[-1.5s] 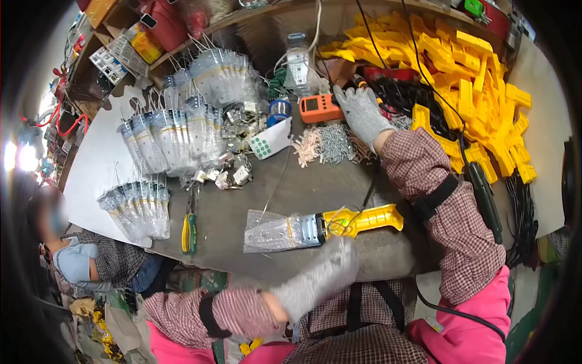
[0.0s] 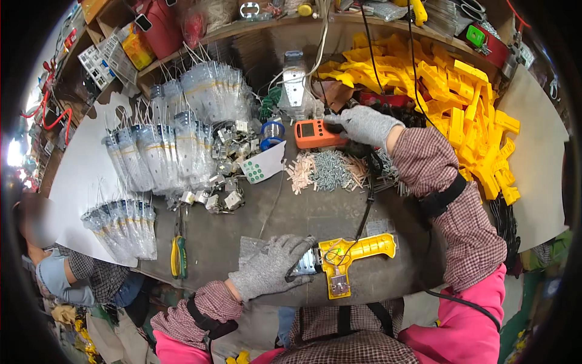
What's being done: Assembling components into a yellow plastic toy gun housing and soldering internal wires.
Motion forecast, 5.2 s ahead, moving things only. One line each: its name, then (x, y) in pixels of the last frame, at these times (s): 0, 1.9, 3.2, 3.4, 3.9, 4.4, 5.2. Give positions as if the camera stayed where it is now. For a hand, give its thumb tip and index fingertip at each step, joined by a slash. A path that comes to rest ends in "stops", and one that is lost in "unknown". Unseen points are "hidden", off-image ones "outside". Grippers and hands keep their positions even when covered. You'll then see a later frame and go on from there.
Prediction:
yellow gun housing with wrapped metal plate and cord: (323, 257) (345, 262) (320, 254) stops
yellow housing cover half: (415, 159) (415, 159) (415, 159) (415, 159) (416, 148) (500, 149) (387, 247)
left hand: (309, 280)/(310, 238) (359, 265)/(370, 250) (336, 298)/(341, 269) (333, 300)/(339, 272) (332, 305)/(334, 278) (334, 303)/(339, 277) (339, 300)/(339, 282)
right hand: (345, 127)/(325, 120) (383, 238)/(381, 226) (343, 266)/(330, 259) (345, 267)/(330, 258) (425, 170)/(428, 145) (485, 155)/(481, 139) (383, 240)/(382, 215)

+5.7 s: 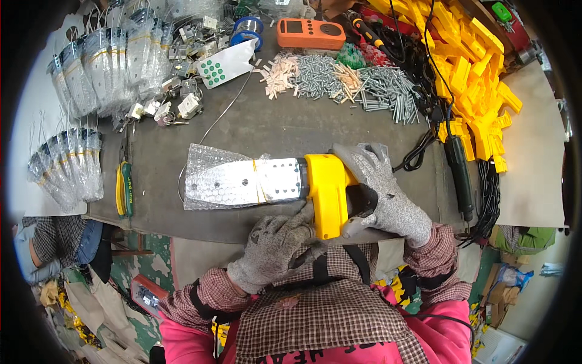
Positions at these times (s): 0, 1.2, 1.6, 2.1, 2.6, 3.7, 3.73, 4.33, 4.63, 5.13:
yellow gun housing with wrapped metal plate and cord: (300, 179) (307, 185) (307, 185) (307, 185) (295, 173) (288, 181) (288, 181) (288, 181) (288, 196) (286, 173)
yellow housing cover half: (330, 185) (330, 184) (330, 184) (330, 184) (324, 180) (318, 183) (318, 183) (318, 183) (314, 194) (309, 224)
left hand: (318, 249)/(311, 233) (341, 143)/(342, 113) (313, 80)/(312, 67) (310, 75)/(310, 64) (303, 243)/(312, 229) (308, 69)/(306, 61) (308, 67)/(306, 60) (297, 80)/(319, 70) (369, 146)/(377, 128) (376, 171)/(395, 148)
right hand: (340, 237)/(339, 153) (348, 139)/(347, 129) (327, 72)/(330, 68) (337, 73)/(334, 66) (344, 234)/(341, 227) (326, 63)/(332, 60) (326, 60)/(333, 57) (402, 131)/(401, 121) (383, 186)/(387, 179) (380, 187)/(384, 181)

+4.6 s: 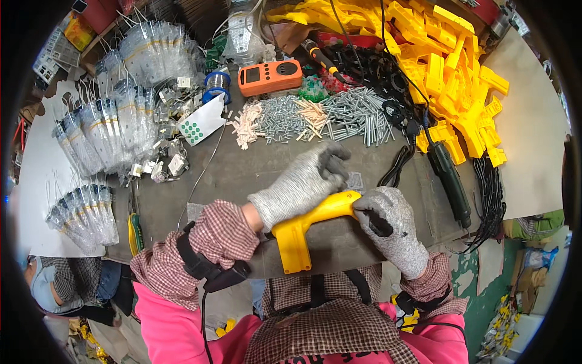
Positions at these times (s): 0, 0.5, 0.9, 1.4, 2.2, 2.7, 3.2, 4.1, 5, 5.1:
yellow gun housing with wrapped metal plate and cord: (273, 233) (268, 212) (267, 230) (276, 224) (270, 223) (270, 223) (270, 223) (293, 221) (271, 215) (268, 218)
yellow housing cover half: (298, 227) (296, 255) (295, 221) (303, 219) (296, 219) (296, 219) (296, 219) (330, 208) (347, 209) (347, 209)
dark electric screwdriver: (449, 182) (449, 182) (449, 182) (449, 182) (449, 182) (449, 182) (449, 182) (451, 176) (432, 197) (424, 201)
long silver screw: hidden hidden hidden hidden hidden (354, 115) (311, 170) hidden hidden hidden
long silver screw: hidden hidden hidden hidden hidden (386, 122) (312, 217) hidden hidden hidden
left hand: (339, 178)/(346, 157) (347, 201)/(364, 175) (319, 144)/(328, 134) (285, 203)/(294, 185) (372, 128)/(381, 126) (349, 126)/(349, 120) (309, 183)/(323, 161) (313, 224)/(330, 192) (330, 221)/(352, 186) (331, 218)/(349, 185)
right hand: (358, 214)/(360, 207) (359, 214)/(358, 209) (350, 219)/(356, 208) (356, 222)/(361, 209) (390, 122)/(396, 109) (387, 128)/(385, 123) (335, 229)/(325, 215) (448, 187)/(461, 170) (441, 250)/(403, 192) (428, 254)/(396, 190)

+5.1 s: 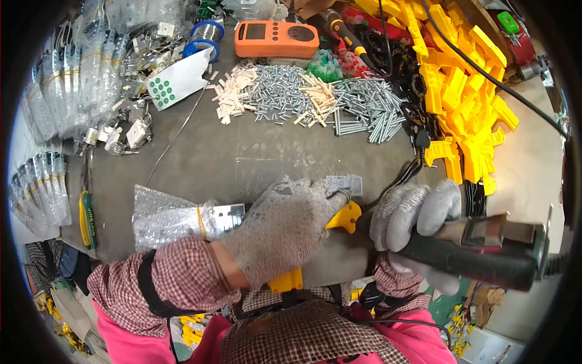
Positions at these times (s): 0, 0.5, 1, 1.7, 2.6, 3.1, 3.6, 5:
yellow gun housing with wrapped metal plate and cord: (246, 218) (248, 218) (249, 220) (262, 196) (261, 199) (254, 212) (256, 221) (253, 226)
yellow housing cover half: (341, 217) (343, 218) (348, 221) (314, 242) (309, 245) (303, 254) (291, 220) (284, 227)
dark electric screwdriver: (459, 250) (468, 212) (466, 232) outside (394, 342) (399, 316) (399, 193) (391, 199)
left hand: (322, 227)/(351, 191) (327, 234)/(359, 191) (331, 229)/(350, 192) (340, 212)/(345, 192) (337, 213)/(348, 195) (334, 222)/(340, 192) (248, 244)/(250, 195) (245, 251)/(233, 222)
right hand: (445, 302)/(430, 229) (481, 251)/(454, 181) (466, 254)/(433, 226) outside/(300, 351) (365, 352)/(357, 322) outside/(339, 328) (447, 190)/(439, 167) (458, 193)/(441, 173)

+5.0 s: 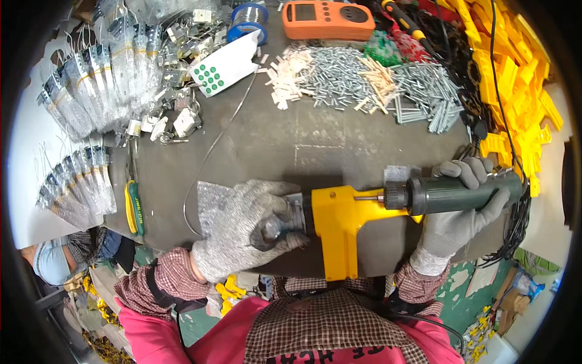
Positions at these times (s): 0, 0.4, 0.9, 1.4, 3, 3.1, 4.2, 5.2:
yellow gun housing with wrapped metal plate and cord: (308, 215) (306, 207) (311, 212) (308, 209) (323, 235) (332, 239) (310, 236) (329, 264)
yellow housing cover half: (339, 216) (339, 207) (343, 211) (342, 209) (340, 250) (342, 262) (341, 249) (388, 240)
dark electric screwdriver: (446, 194) (449, 213) (447, 216) (467, 214) (496, 202) stops
white sheet of green dot stickers: (225, 66) (225, 66) (225, 66) (225, 66) hidden hidden (257, 127) (172, 114)
left hand: (299, 241)/(289, 212) (298, 236)/(287, 211) (302, 241)/(288, 218) (311, 235)/(311, 187) (367, 220)/(398, 208) (367, 212)/(408, 194) (269, 166)/(264, 138) (400, 245)/(415, 183)
right hand: (509, 197)/(495, 173) (502, 217)/(493, 192) (502, 217)/(489, 198) (511, 237)/(487, 168) (436, 214)/(498, 150) (431, 209)/(481, 128) (289, 155)/(296, 140) (506, 129)/(510, 103)

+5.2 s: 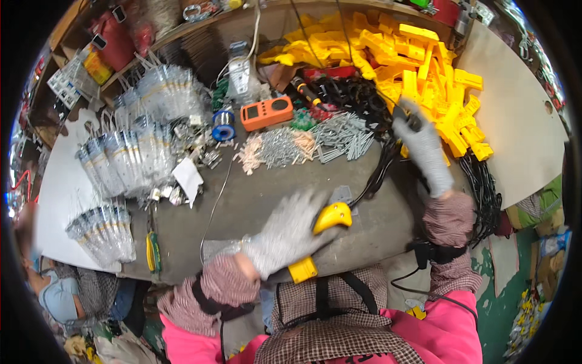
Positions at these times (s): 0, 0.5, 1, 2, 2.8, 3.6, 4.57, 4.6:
yellow gun housing with wrapped metal plate and cord: (286, 246) (160, 309) outside hidden hidden hidden hidden hidden
yellow housing cover half: (323, 223) (144, 321) outside hidden hidden hidden hidden hidden
bubble-wrapped metal plate with wires: hidden hidden hidden (131, 222) (252, 243) (248, 246) (244, 250) (240, 249)
black plastic collar: hidden hidden hidden (373, 144) (326, 213) (300, 232) (289, 245) (288, 248)
yellow housing shell half: hidden hidden hidden hidden hidden (462, 113) (406, 80) (384, 104)
left hand: (338, 228)/(329, 183) (87, 347)/(82, 335) outside (149, 234)/(139, 226) (308, 232)/(310, 218) (311, 252)/(305, 224) (306, 256)/(300, 227) (302, 257)/(294, 226)
right hand: (396, 121)/(397, 102) (413, 139)/(394, 123) (402, 141)/(391, 133) (379, 140)/(372, 140) (344, 214)/(336, 197) (449, 113)/(457, 104) (429, 81)/(422, 65) (407, 111)/(396, 93)

